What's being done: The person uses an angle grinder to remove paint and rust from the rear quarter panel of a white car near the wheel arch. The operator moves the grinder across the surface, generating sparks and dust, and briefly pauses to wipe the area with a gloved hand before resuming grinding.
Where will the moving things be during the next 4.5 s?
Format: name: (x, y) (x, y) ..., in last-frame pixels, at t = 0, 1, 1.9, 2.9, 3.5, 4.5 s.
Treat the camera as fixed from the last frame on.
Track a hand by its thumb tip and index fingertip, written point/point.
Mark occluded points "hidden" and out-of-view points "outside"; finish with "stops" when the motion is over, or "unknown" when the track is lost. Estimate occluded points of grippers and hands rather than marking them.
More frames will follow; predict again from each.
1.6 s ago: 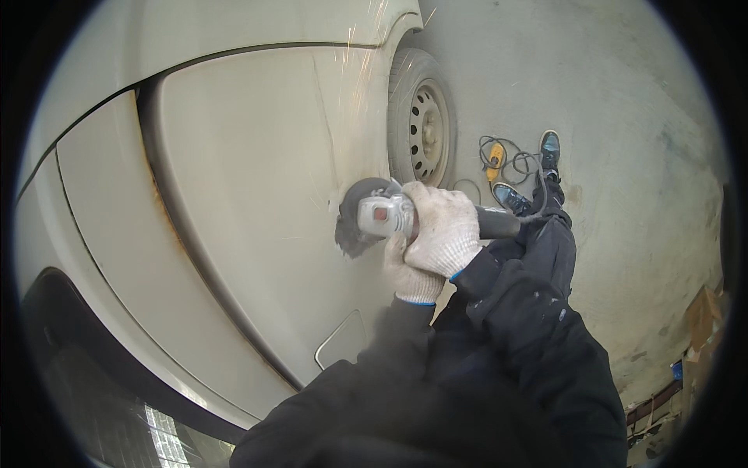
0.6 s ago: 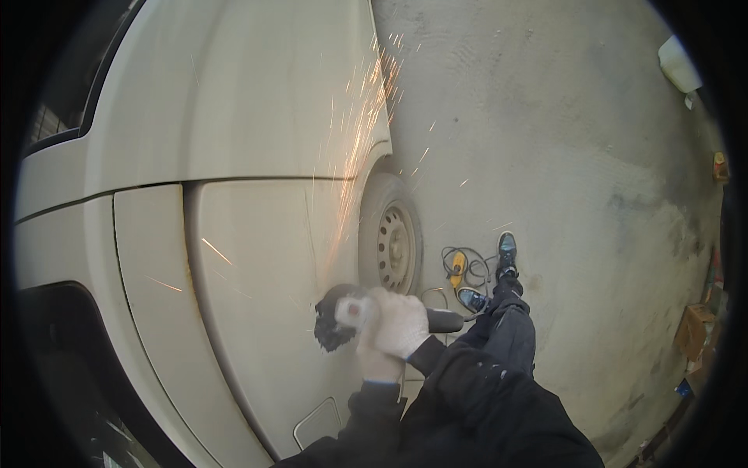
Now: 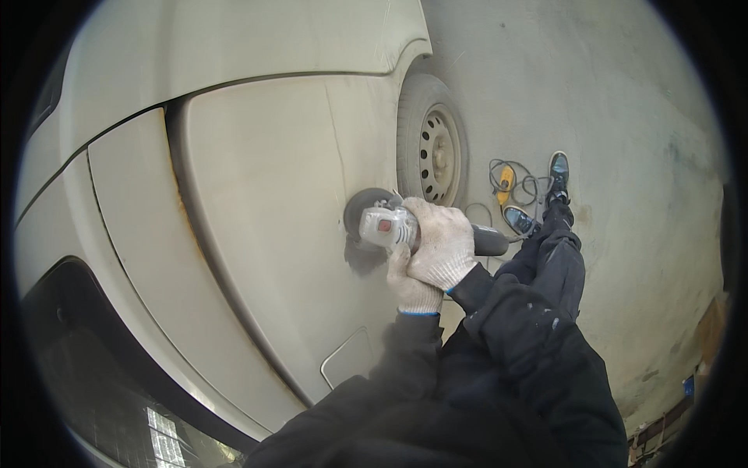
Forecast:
left hand: (403, 238)/(410, 215) (391, 241)/(399, 219) (387, 245)/(393, 217) (400, 249)/(412, 223) (407, 253)/(412, 228) (397, 253)/(405, 228)
right hand: (400, 240)/(408, 204) (394, 240)/(403, 201) (389, 243)/(400, 205) (403, 250)/(410, 215) (402, 256)/(414, 219) (394, 255)/(403, 218)

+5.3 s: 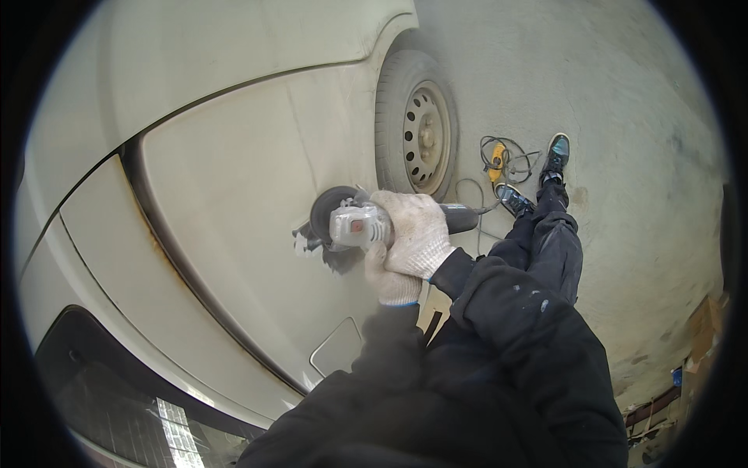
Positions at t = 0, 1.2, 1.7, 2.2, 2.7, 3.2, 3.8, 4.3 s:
angle grinder: (372, 225) (397, 222) (404, 222) (394, 224) (396, 224) (392, 231) (396, 233) (413, 221)
left hand: (385, 243)/(386, 210) (395, 237)/(409, 213) (401, 234)/(413, 209) (389, 229)/(410, 208) (389, 237)/(408, 215) (391, 246)/(407, 222) (387, 242)/(413, 216) (405, 234)/(425, 213)
right hand: (385, 236)/(383, 198) (401, 240)/(402, 204) (404, 238)/(403, 204) (406, 241)/(397, 204) (399, 243)/(396, 212) (401, 248)/(393, 215) (401, 246)/(403, 215) (416, 238)/(422, 206)

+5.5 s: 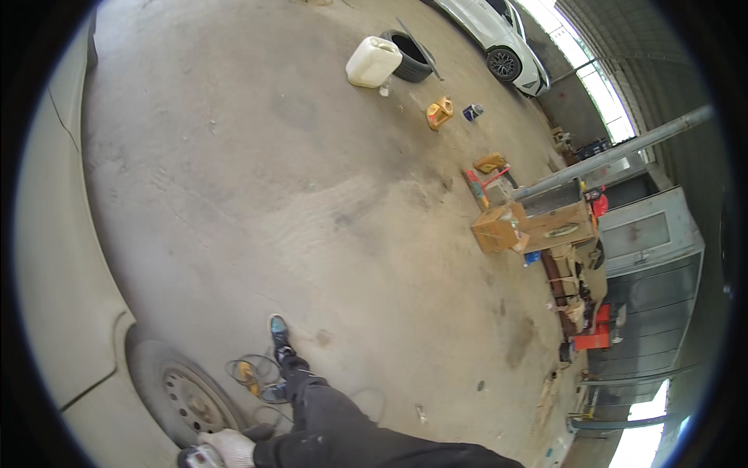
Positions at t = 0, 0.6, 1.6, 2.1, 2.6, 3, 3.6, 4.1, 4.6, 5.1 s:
angle grinder: (210, 456) (219, 452) (233, 434) (225, 431) (228, 433) (221, 434) (227, 438) (217, 444) (216, 452) (221, 447)
left hand: (208, 456)/(215, 441) (226, 452)/(227, 434) (232, 441)/(233, 423) (230, 440)/(229, 422) (226, 442)/(226, 424) (227, 442)/(223, 425) (230, 448)/(225, 433) (224, 456)/(220, 436) stops
right hand: (212, 462)/(209, 450) (228, 457)/(210, 438) (243, 442)/(224, 423) (237, 441)/(217, 422) (238, 442)/(220, 422) (234, 443)/(213, 422) (236, 448)/(217, 427) (229, 452)/(206, 430) stops

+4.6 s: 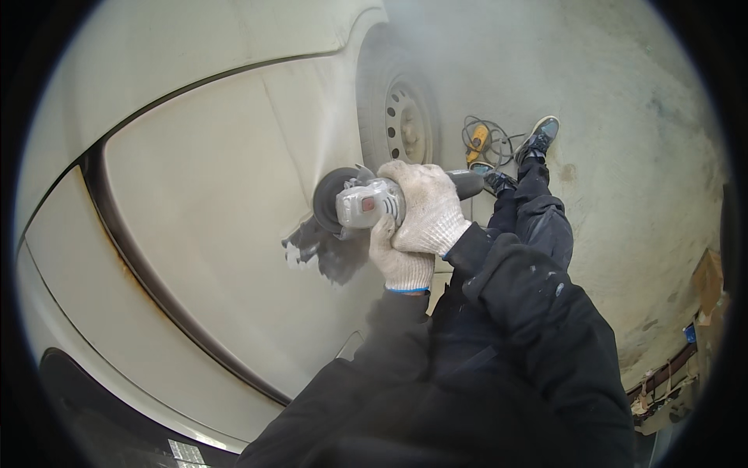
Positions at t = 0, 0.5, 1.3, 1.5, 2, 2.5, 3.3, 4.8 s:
angle grinder: (385, 201) (396, 200) (385, 208) (373, 213) (355, 214) (380, 199) (410, 180) (414, 187)
left hand: (383, 215)/(399, 186) (381, 212)/(402, 188) (375, 224)/(392, 196) (366, 225)/(383, 197) (345, 233)/(364, 194) (370, 214)/(389, 185) (405, 190)/(417, 172) (407, 199)/(425, 180)
right hand: (398, 218)/(388, 176) (399, 216)/(395, 178) (388, 224)/(386, 186) (383, 228)/(377, 184) (369, 227)/(361, 181) (391, 218)/(385, 174) (415, 198)/(413, 162) (416, 206)/(421, 171)

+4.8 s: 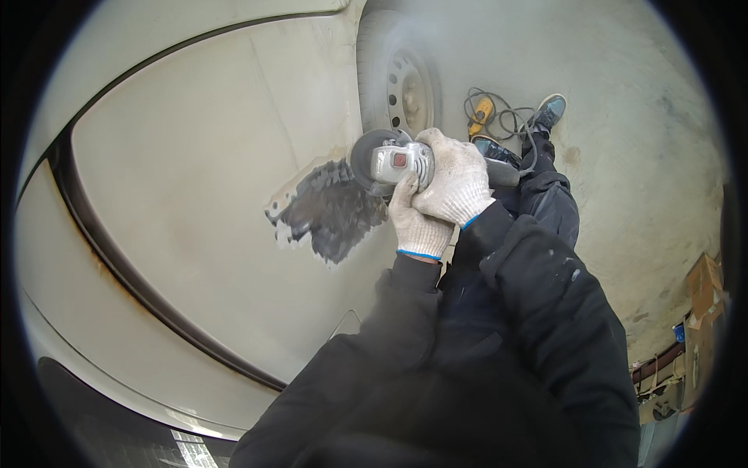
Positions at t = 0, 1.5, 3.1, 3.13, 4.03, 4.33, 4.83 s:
angle grinder: (415, 164) (409, 92) (425, 180) (422, 179) (410, 162) (404, 140) (407, 167)
left hand: (407, 177)/(426, 156) (401, 102)/(421, 73) (433, 190)/(429, 173) (430, 188)/(425, 172) (412, 163)/(414, 149) (410, 151)/(416, 136) (406, 163)/(411, 149)
right hand: (417, 184)/(424, 147) (420, 111)/(406, 77) (423, 203)/(421, 165) (419, 202)/(418, 164) (409, 178)/(409, 143) (410, 163)/(407, 130) (407, 182)/(404, 143)

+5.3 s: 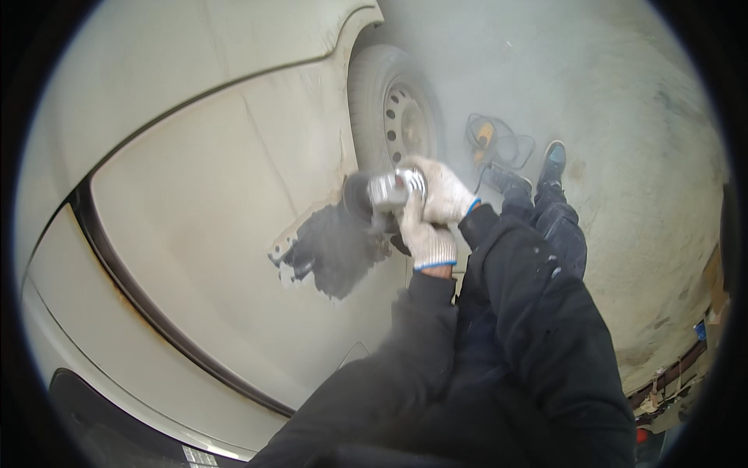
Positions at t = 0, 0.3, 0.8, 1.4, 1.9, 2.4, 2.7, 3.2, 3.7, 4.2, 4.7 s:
angle grinder: (404, 187) (410, 195) (406, 175) (464, 204) (455, 204) (431, 238) (425, 217) (426, 217) (420, 202) (404, 177) (411, 189)
left hand: (411, 191)/(416, 176) (411, 195)/(417, 183) (411, 179)/(417, 164) (445, 214)/(464, 187) (440, 216)/(455, 196) (432, 234)/(437, 226) (426, 215)/(434, 209) (427, 212)/(434, 204) (416, 194)/(421, 186) (413, 178)/(420, 169) (412, 178)/(415, 170)
right hand: (409, 208)/(401, 171) (415, 210)/(406, 176) (414, 187)/(408, 157) (470, 225)/(466, 182) (463, 228)/(467, 191) (435, 263)/(436, 238) (433, 245)/(427, 221) (431, 245)/(425, 222) (421, 227)/(421, 202) (418, 212)/(417, 191) (415, 212)/(413, 190)

